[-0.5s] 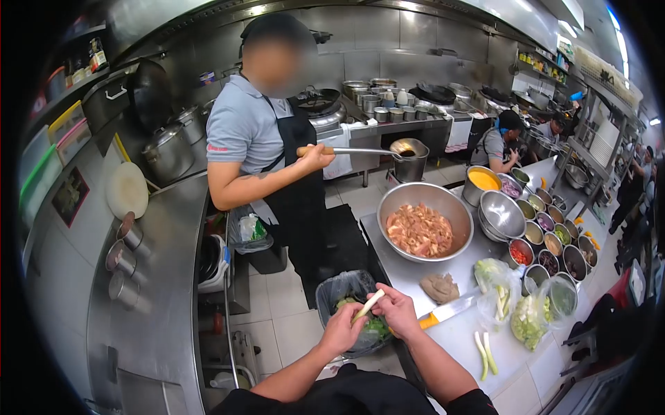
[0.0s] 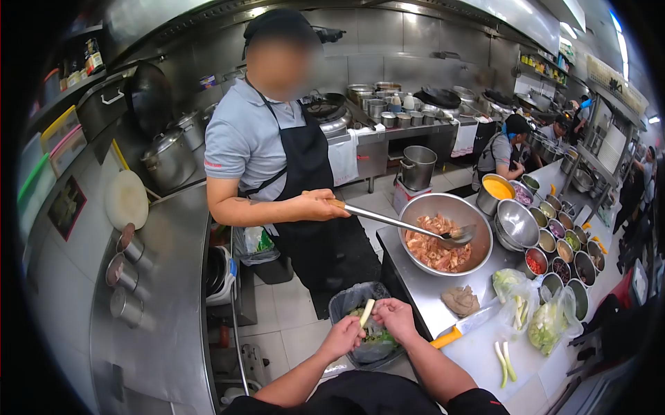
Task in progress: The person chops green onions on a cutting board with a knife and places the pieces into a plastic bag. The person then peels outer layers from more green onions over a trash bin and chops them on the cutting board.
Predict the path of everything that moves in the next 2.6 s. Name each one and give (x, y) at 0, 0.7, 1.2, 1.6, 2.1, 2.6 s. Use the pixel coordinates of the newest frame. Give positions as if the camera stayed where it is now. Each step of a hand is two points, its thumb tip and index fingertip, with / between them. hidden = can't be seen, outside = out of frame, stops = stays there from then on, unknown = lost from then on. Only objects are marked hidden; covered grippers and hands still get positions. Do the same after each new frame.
yellow-handled knife: (463, 326) (463, 326) (479, 324) (472, 340) (475, 361) (488, 358)
peeled green onion stalk: (367, 312) (484, 330) (500, 355) (487, 360) stops
left hand: (357, 322)/(361, 322) (417, 356)/(419, 340) (451, 353)/(458, 333) (439, 362)/(441, 347) (440, 378)/(442, 366) (440, 380)/(462, 362)
right hand: (379, 306)/(376, 303) (479, 338)/(484, 325) (499, 366)/(514, 352) (485, 370)/(500, 353) (486, 366)/(499, 352) (485, 365)/(493, 353)

